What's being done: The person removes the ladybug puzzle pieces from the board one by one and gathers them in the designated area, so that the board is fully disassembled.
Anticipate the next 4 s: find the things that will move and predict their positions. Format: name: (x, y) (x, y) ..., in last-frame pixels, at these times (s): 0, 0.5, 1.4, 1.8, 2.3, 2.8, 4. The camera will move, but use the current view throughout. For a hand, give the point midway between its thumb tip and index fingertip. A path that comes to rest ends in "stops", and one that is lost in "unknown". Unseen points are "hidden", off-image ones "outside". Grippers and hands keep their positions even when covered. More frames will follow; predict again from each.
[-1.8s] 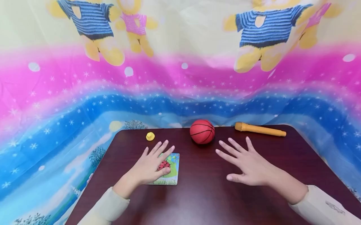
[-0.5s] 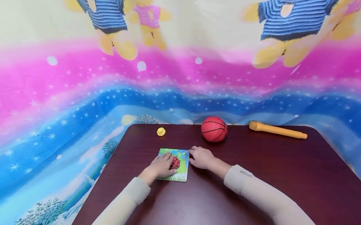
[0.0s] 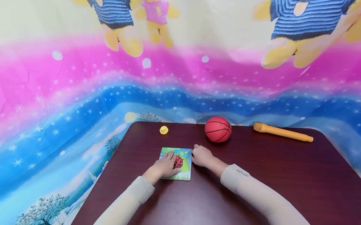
blue corner puzzle piece: (186, 153) (186, 153) (186, 153) (186, 153) (185, 153) (185, 153) (208, 151)
right hand: (193, 157) (191, 155) (191, 153) (191, 153) (191, 152) (187, 150) (214, 147)

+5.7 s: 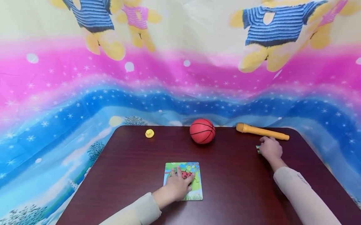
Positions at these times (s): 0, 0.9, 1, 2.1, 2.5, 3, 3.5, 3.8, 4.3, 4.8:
left hand: (196, 182) (188, 182) (187, 183) (187, 182) (188, 182) (179, 179) stops

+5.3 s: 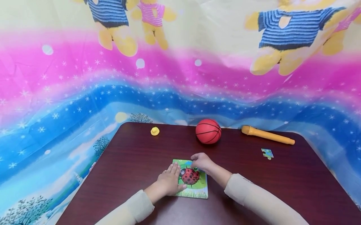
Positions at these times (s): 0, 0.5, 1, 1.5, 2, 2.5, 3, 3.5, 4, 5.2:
blue, green and red edge puzzle piece: (190, 164) (189, 164) (188, 165) (188, 166) (189, 165) (191, 162) (225, 154) (235, 151) stops
right hand: (192, 164) (191, 166) (191, 166) (191, 166) (190, 163) (194, 157) (229, 149) (239, 148) (237, 146) (208, 154)

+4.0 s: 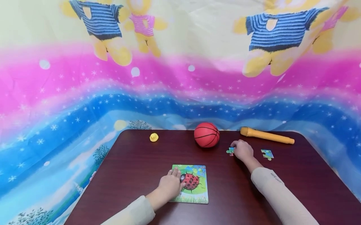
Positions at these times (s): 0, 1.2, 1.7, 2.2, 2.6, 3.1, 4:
left hand: (185, 179) (185, 178) (183, 179) (178, 178) stops
right hand: (236, 148) (205, 157) (184, 174) (185, 161) (208, 130) (195, 133) (173, 169)

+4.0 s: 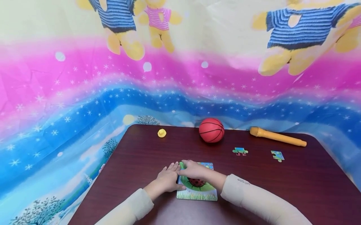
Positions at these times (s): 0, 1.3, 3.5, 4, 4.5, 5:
green corner puzzle piece: (183, 166) (185, 166) (248, 162) (228, 153) stops
right hand: (182, 167) (187, 165) (246, 148) (231, 149) stops

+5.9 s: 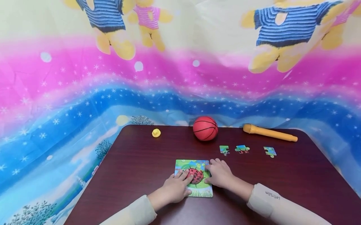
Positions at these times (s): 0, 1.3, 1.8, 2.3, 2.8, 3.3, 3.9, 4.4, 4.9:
red and green puzzle piece: (204, 176) (220, 163) (228, 160) (245, 161) (263, 164) (276, 170) (277, 170) (276, 170) (274, 173)
right hand: (207, 178) (226, 158) (235, 156) (252, 157) (270, 162) (282, 167) (286, 168) (281, 167) (269, 158)

